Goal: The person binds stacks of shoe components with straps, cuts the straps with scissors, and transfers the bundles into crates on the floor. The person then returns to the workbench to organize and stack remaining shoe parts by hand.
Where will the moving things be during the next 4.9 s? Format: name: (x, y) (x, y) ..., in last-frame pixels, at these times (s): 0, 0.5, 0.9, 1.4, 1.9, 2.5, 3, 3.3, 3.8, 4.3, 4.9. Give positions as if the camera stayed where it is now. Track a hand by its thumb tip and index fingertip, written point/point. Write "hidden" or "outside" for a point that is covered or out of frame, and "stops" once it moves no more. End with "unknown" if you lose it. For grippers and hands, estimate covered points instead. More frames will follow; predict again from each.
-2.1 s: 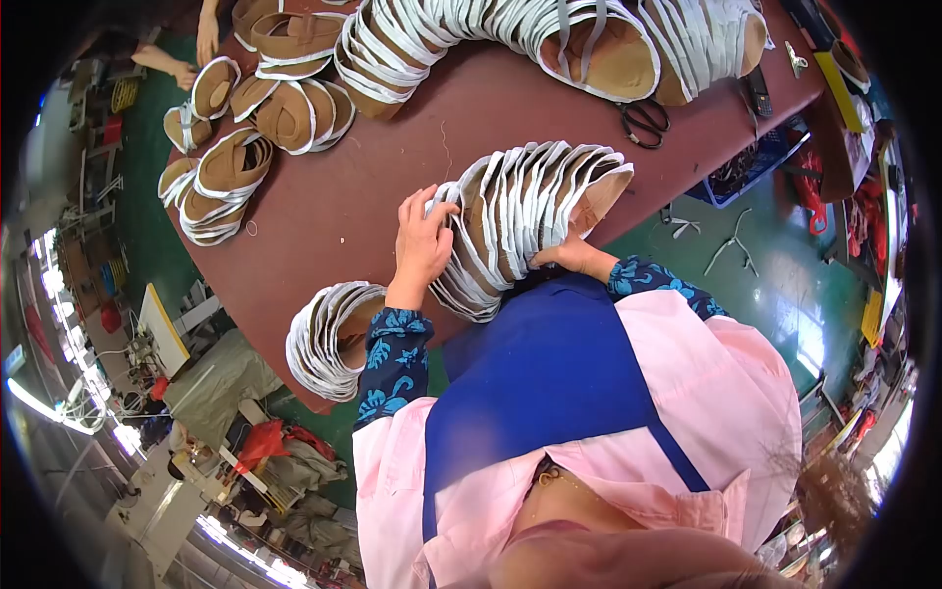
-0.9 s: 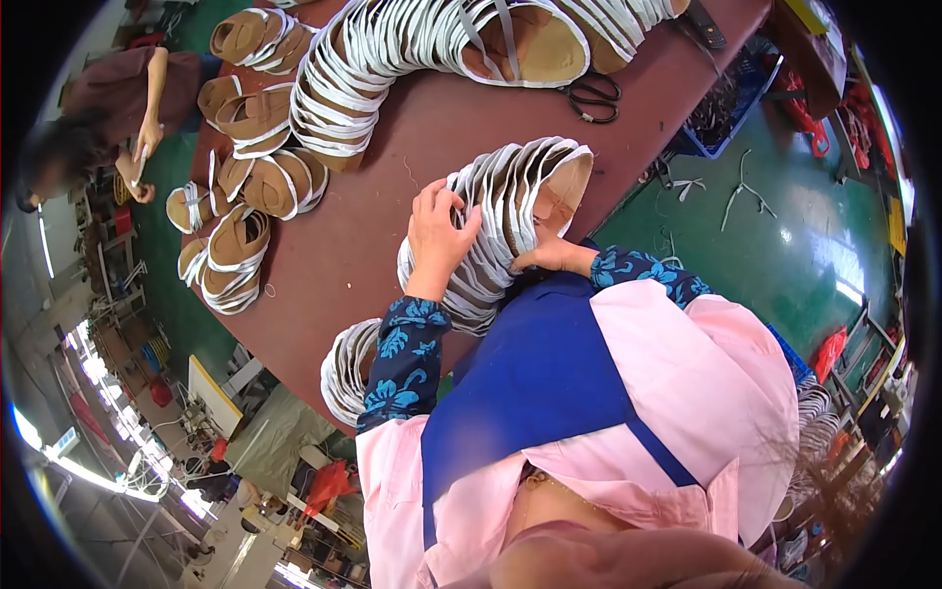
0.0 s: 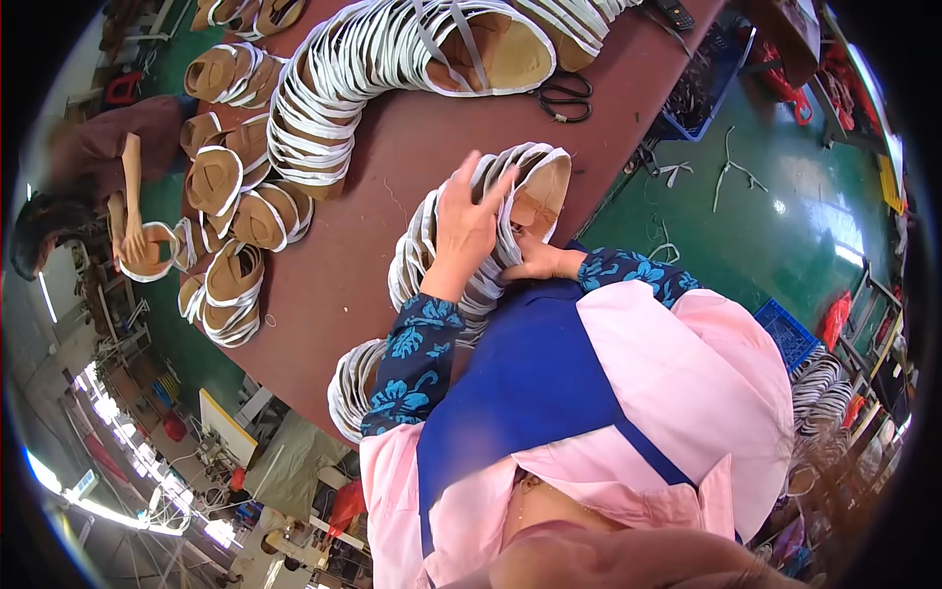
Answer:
stack of brown white-edged shoe uppers: (483, 243) (471, 240) (450, 229) (469, 234) (478, 247) stops
long curved stack of shoe uppers: (375, 52) (375, 52) (375, 52) (375, 52) (375, 52) (375, 52) (369, 60) (358, 60) (368, 191) (359, 188) (359, 188)
single brown shoe upper: hidden (551, 208) (588, 182) (299, 279) (238, 252) (260, 278) (260, 278) (260, 278) (260, 278) (248, 269) (234, 272)
single brown shoe upper: hidden hidden hidden hidden hidden hidden hidden hidden hidden (410, 139) (714, 16)
grey binding strap: (469, 44) (469, 44) (469, 44) (469, 44) (469, 44) outside (490, 41) stops
left hand: (492, 204)/(509, 175) (488, 205)/(501, 186) (505, 225)/(495, 200) (304, 326)/(292, 322) (280, 257)/(254, 256) (300, 257)/(279, 256) (299, 178)/(307, 173) (308, 164)/(318, 161) (337, 313)/(358, 298) (248, 270)/(255, 264) (506, 148)/(500, 131)
right hand: (503, 280)/(490, 234) (501, 280)/(491, 232) (511, 226)/(506, 199) (404, 331)/(376, 308) (423, 183)/(424, 157) outside (395, 26)/(396, 31) (357, 51)/(362, 48) (374, 184)/(380, 179) (404, 168)/(404, 147) outside

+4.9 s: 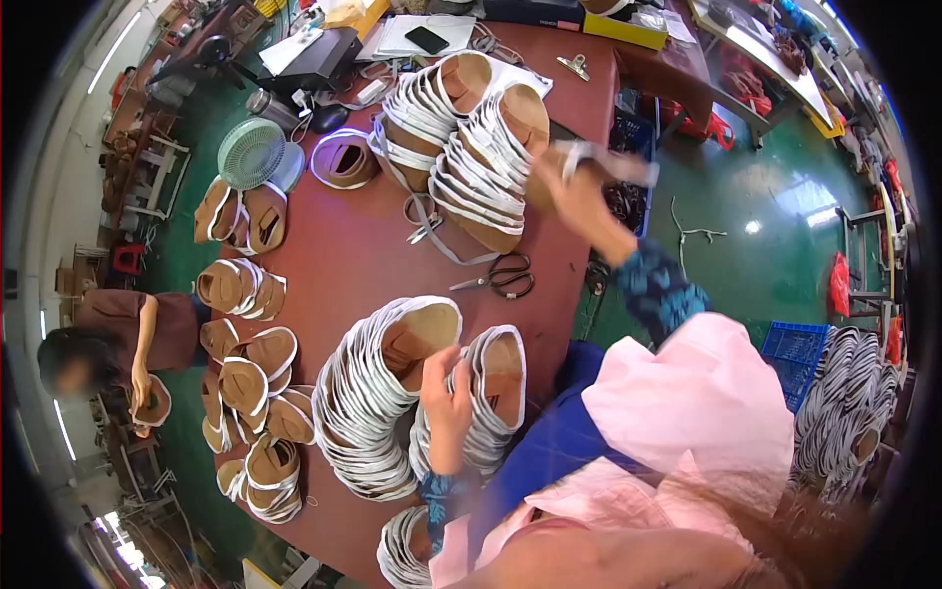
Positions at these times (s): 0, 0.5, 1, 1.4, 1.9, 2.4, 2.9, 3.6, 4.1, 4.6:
long curved stack of shoe uppers: (368, 390) (368, 390) (363, 396) (362, 409) (359, 410) (359, 402) (362, 396) stops
single brown shoe upper: (589, 166) (524, 105) hidden hidden hidden hidden hidden hidden hidden hidden
left hand: (463, 363)/(455, 351) (450, 447)/(438, 439) (381, 509)/(374, 509) (356, 497)/(344, 497) (342, 485)/(339, 487) (336, 477)/(325, 463) (329, 459)/(313, 453) (326, 432)/(315, 439) (319, 434)/(311, 413) (322, 431)/(321, 417)
right hand: (541, 166)/(543, 163) (511, 125)/(520, 132) (386, 387)/(395, 367) (378, 395)/(385, 363) (375, 394)/(378, 362) (375, 394)/(376, 369) stops

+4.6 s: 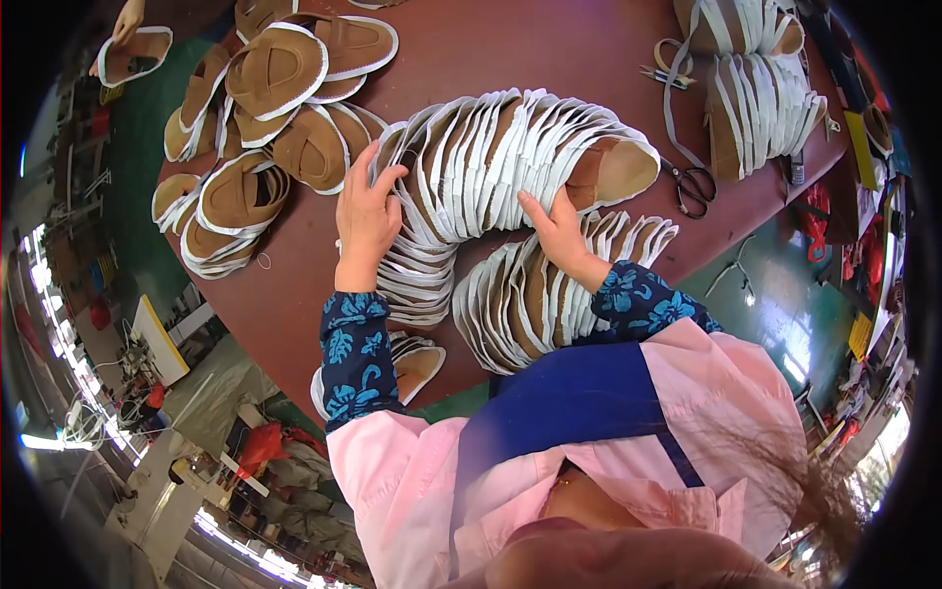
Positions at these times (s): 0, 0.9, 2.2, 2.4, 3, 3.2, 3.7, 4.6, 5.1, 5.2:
long curved stack of shoe uppers: (464, 169) (465, 168) (415, 208) (412, 212) (282, 310) (297, 330) stops
short stack of nested shoe uppers: hidden hidden (633, 73) (628, 76) (628, 76) (628, 76) (628, 76) (635, 70) (494, 146) (491, 145)
left hand: (388, 195)/(403, 175) (437, 177)/(450, 164) (411, 305)/(373, 305) (415, 295)/(368, 290) (278, 369)/(244, 350) (297, 385)/(274, 367) (312, 365)/(292, 347) (558, 129)/(544, 127) (422, 216)/(418, 207) (412, 217)/(408, 216)
right hand: (525, 197)/(535, 168) (522, 188)/(516, 168) (585, 110)/(617, 103) (415, 219)/(421, 200) (267, 353)/(268, 331) (285, 363)/(289, 345) (430, 358)/(431, 344) (614, 80)/(600, 70) (479, 197)/(463, 175) (470, 196)/(457, 174)

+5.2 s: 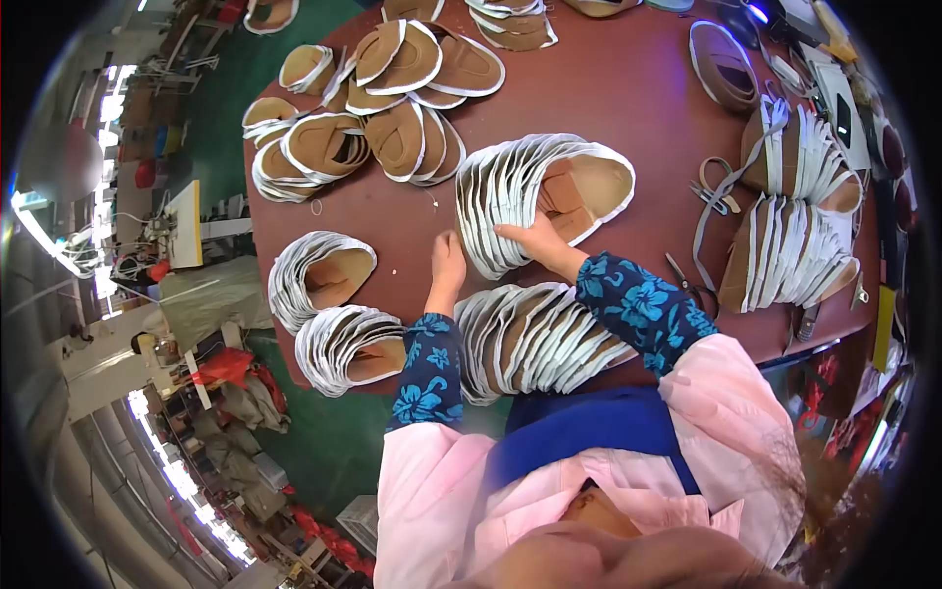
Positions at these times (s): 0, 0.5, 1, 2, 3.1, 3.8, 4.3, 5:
short stack of nested shoe uppers: (537, 199) (530, 198) (544, 196) (560, 198) (566, 201) (584, 202) (568, 201) (663, 199)
single brown shoe upper: hidden hidden hidden hidden hidden (848, 199) (853, 206) (708, 189)
left hand: (450, 228)/(448, 227) (465, 207)/(474, 178) (509, 192)/(489, 179) (552, 182)/(534, 168) (558, 173)/(555, 165) (551, 168)/(548, 149) (543, 165)/(533, 152) (685, 205)/(671, 179)
right hand: (500, 230)/(499, 209) (505, 232)/(504, 210) (508, 244)/(511, 214) (512, 245)/(517, 218) (513, 244)/(537, 205) (849, 198)/(840, 194) (869, 208)/(858, 210) (706, 266)/(708, 236)

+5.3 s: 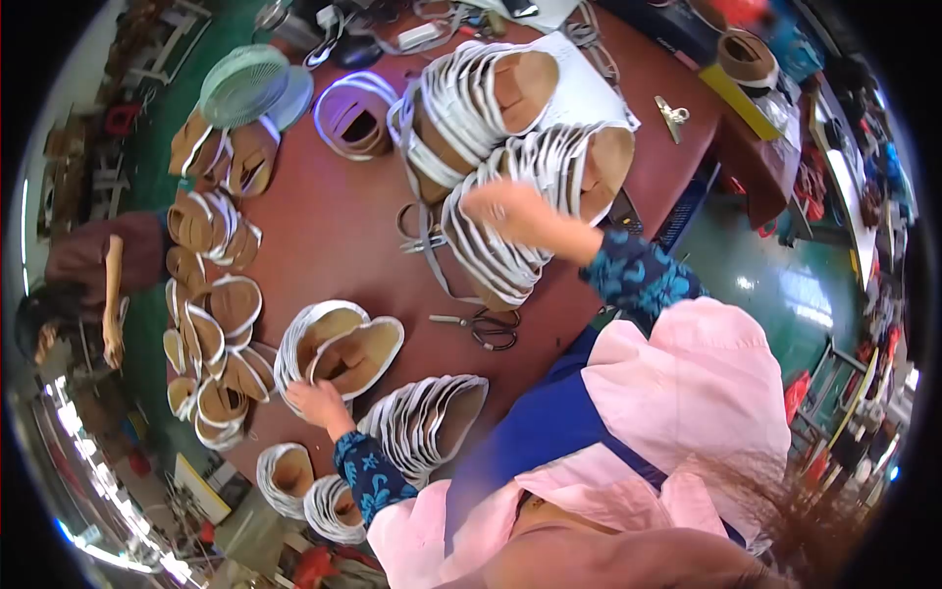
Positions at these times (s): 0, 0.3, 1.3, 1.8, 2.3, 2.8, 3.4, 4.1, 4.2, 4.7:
short stack of nested shoe uppers: (321, 350) (324, 346) (329, 338) (330, 344) (321, 362) (313, 373) (327, 363) (334, 380) stops
small bunch of nested shoe uppers: (512, 91) (518, 79) (512, 83) (518, 81) (474, 202) (381, 338) (342, 347) hidden hidden hidden
grey binding strap: (427, 243) (427, 243) (427, 243) (427, 243) (427, 243) (427, 243) (427, 243) (443, 248) (453, 246) (477, 295)
left hand: (315, 382)/(304, 382) (326, 370)/(308, 379) (340, 337)/(309, 337) (344, 356)/(312, 357) (344, 383)/(318, 381) (341, 430)/(333, 423) (315, 416)/(325, 401) (338, 466)/(352, 456) (363, 478)/(377, 471) (406, 488)/(401, 472)
right hand: (473, 217)/(470, 209) (485, 92)/(501, 102) (462, 108)/(472, 108) (476, 101)/(488, 105) (469, 254)/(467, 249) (345, 360)/(353, 352) (314, 375)/(319, 367) (451, 302)/(455, 297) (462, 300)/(463, 293) (449, 420)/(444, 414)

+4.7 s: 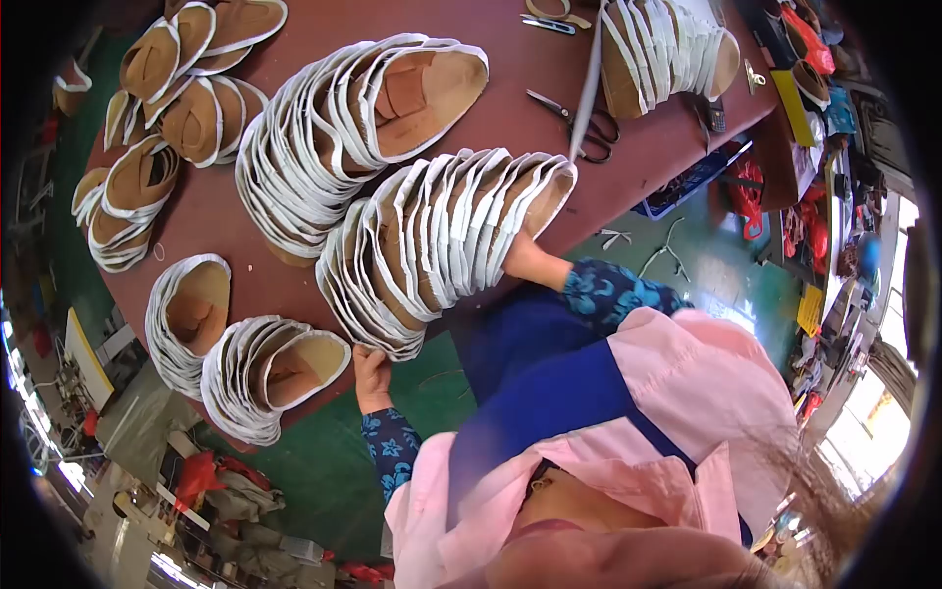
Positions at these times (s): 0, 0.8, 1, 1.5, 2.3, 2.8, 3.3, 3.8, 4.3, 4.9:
stack of brown white-edged shoe uppers: (439, 243) (442, 244) (442, 247) (436, 246) (491, 295) (448, 273) stops
short stack of nested shoe uppers: (346, 135) (346, 135) (346, 135) (346, 135) (346, 135) (346, 135) (331, 145) (343, 182) (341, 173) (326, 150)
grey binding strap: (586, 96) (574, 98) (575, 104) (563, 101) (563, 101) (563, 101) (547, 79) (545, 80) (536, 78) (511, 121)
left hand: (380, 350)/(373, 325) (398, 346)/(406, 310) (395, 347)/(399, 310) (429, 364)/(407, 344) (366, 365)/(384, 343) (330, 315)/(356, 301) (267, 277)/(269, 267) (283, 254)/(300, 236) (267, 264)/(259, 270) (386, 149)/(393, 126)
right hand: (481, 246)/(475, 237) (464, 263)/(453, 254) (471, 267)/(460, 256) (515, 264)/(498, 244) (512, 316)/(508, 292) (408, 250)/(416, 241) (412, 115)/(409, 114) (351, 158)/(349, 157) (339, 199)/(335, 195) (406, 137)/(407, 134)

